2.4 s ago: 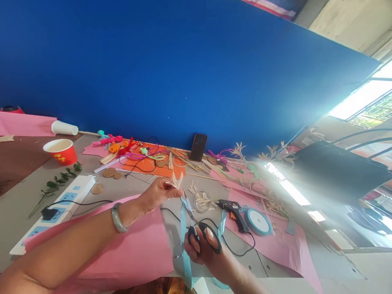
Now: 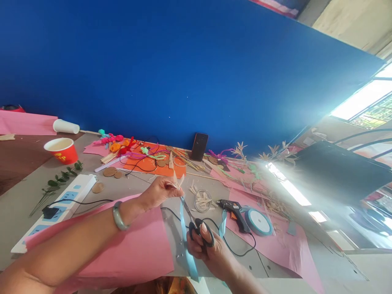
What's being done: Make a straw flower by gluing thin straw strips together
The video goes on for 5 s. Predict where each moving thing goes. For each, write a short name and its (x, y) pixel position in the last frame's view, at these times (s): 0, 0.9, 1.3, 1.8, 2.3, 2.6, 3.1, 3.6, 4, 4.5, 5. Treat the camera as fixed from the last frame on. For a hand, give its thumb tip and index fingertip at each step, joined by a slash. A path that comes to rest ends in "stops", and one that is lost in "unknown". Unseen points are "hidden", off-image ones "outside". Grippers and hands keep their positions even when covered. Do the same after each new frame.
black-handled scissors: (195, 222) (186, 225) (173, 230) (169, 235) stops
small straw flower: (177, 183) (173, 173) (169, 169) (169, 168) (171, 170) (171, 174) (171, 177) stops
light blue ribbon: (186, 241) (187, 253) stops
left hand: (186, 192)/(175, 195) (180, 183)/(169, 189) (178, 177)/(167, 185) (178, 177)/(166, 186) (180, 179)/(174, 186) (181, 181)/(175, 188) (182, 184)/(173, 188) (183, 185)/(173, 191) (182, 185)/(172, 192) (182, 182)/(171, 190) (183, 185)/(174, 194)
right hand: (202, 223)/(200, 242) (184, 229)/(193, 237) (183, 237)/(182, 227) (182, 243)/(182, 229) (177, 201)/(174, 196) (183, 198)/(180, 193) (184, 198)/(181, 192) (184, 197)/(181, 192) (188, 196)/(184, 196) (189, 201)/(199, 198) (188, 199)/(189, 195)

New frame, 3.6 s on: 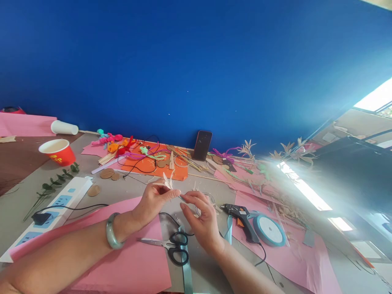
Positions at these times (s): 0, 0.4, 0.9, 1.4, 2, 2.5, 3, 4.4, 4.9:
left hand: (181, 190)/(170, 197) (180, 190)/(169, 198) (180, 188)/(168, 196) (181, 191)/(171, 200) (184, 193)/(176, 202) (185, 200)/(179, 200) (183, 196)/(177, 195) (180, 191)/(175, 189) (180, 196)/(174, 183)
right hand: (183, 203)/(179, 198) (186, 202)/(182, 202) (188, 209)/(198, 207) (187, 206)/(187, 202) (191, 203)/(190, 205) (190, 204)/(190, 206) (182, 212)/(188, 202) (190, 201)/(189, 195) (195, 191)/(191, 200)

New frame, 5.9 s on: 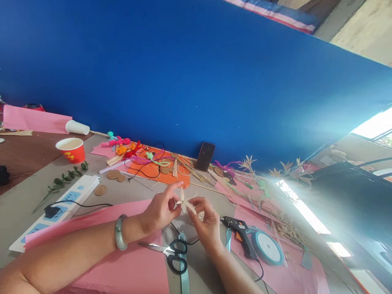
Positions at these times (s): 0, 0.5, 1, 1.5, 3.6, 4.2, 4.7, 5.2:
left hand: (179, 207)/(182, 184) (182, 210)/(187, 189) (183, 195)/(178, 201) (184, 193)/(182, 189) (175, 194)/(168, 201) (178, 198)/(178, 199) (178, 195)/(174, 197) (174, 184)/(171, 189)

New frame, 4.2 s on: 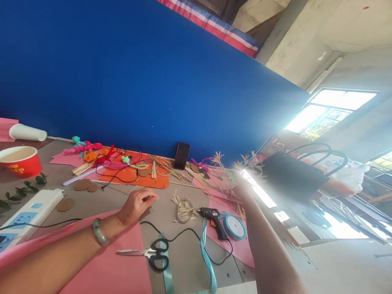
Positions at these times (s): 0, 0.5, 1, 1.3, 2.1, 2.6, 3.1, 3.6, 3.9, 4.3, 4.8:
thin straw strip: (151, 206) (150, 203) (148, 202) (147, 201) (160, 197) (161, 199) (163, 201) (162, 201) (159, 205) (160, 206) (159, 202)
left hand: (157, 197)/(157, 199) (157, 195)/(153, 197) (152, 184)/(149, 190) (153, 183)/(155, 186) (158, 194)/(159, 200) (156, 189)/(156, 196) (164, 201)/(164, 195) (162, 198)/(158, 200) (160, 202)/(154, 204) (162, 202)/(157, 209) (159, 192)/(154, 199)

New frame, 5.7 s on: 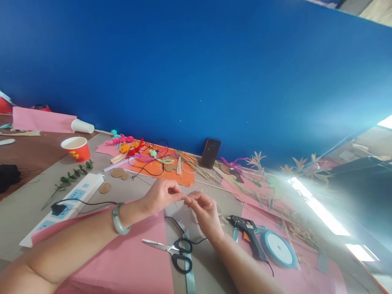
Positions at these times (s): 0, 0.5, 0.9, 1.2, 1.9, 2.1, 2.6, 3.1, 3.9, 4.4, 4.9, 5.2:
thin straw strip: (186, 197) (186, 196) (186, 193) (186, 196) (186, 195) (187, 195) (185, 196) (185, 195) (183, 196) (170, 193) (178, 171) (167, 169)
left hand: (187, 196)/(180, 198) (187, 195)/(181, 199) (187, 189)/(177, 203) (191, 198)/(180, 214) (190, 194)/(180, 210) (190, 195)/(180, 210) (190, 197)/(180, 208) (189, 197)/(177, 207) (184, 186)/(181, 200) (172, 172)/(171, 187) (176, 163)/(174, 160) (166, 167)/(164, 166)
right hand: (187, 197)/(187, 203) (194, 192)/(190, 203) (188, 196)/(188, 191) (187, 199)/(187, 201) (189, 196)/(189, 202) (189, 195)/(188, 199) (189, 196)/(190, 204) (190, 194)/(189, 202) (193, 190)/(190, 196) (162, 242)/(153, 231) (153, 278)/(145, 236) (150, 277)/(146, 235)

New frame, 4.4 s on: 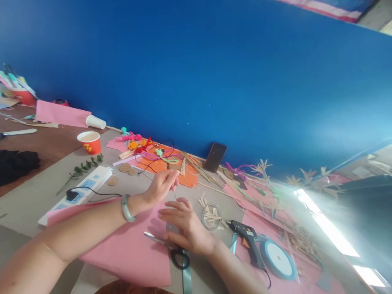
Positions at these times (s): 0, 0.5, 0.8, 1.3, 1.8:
thin straw strip: (175, 191) (183, 170) (173, 168) hidden hidden
left hand: (177, 171)/(176, 185) (182, 163)/(181, 160) (173, 166)/(171, 165) (166, 180)/(167, 184) (166, 184)/(167, 189)
right hand: (164, 236)/(156, 224) (153, 268)/(147, 229) (150, 267)/(148, 228) (173, 212)/(173, 208) (184, 200)/(184, 205)

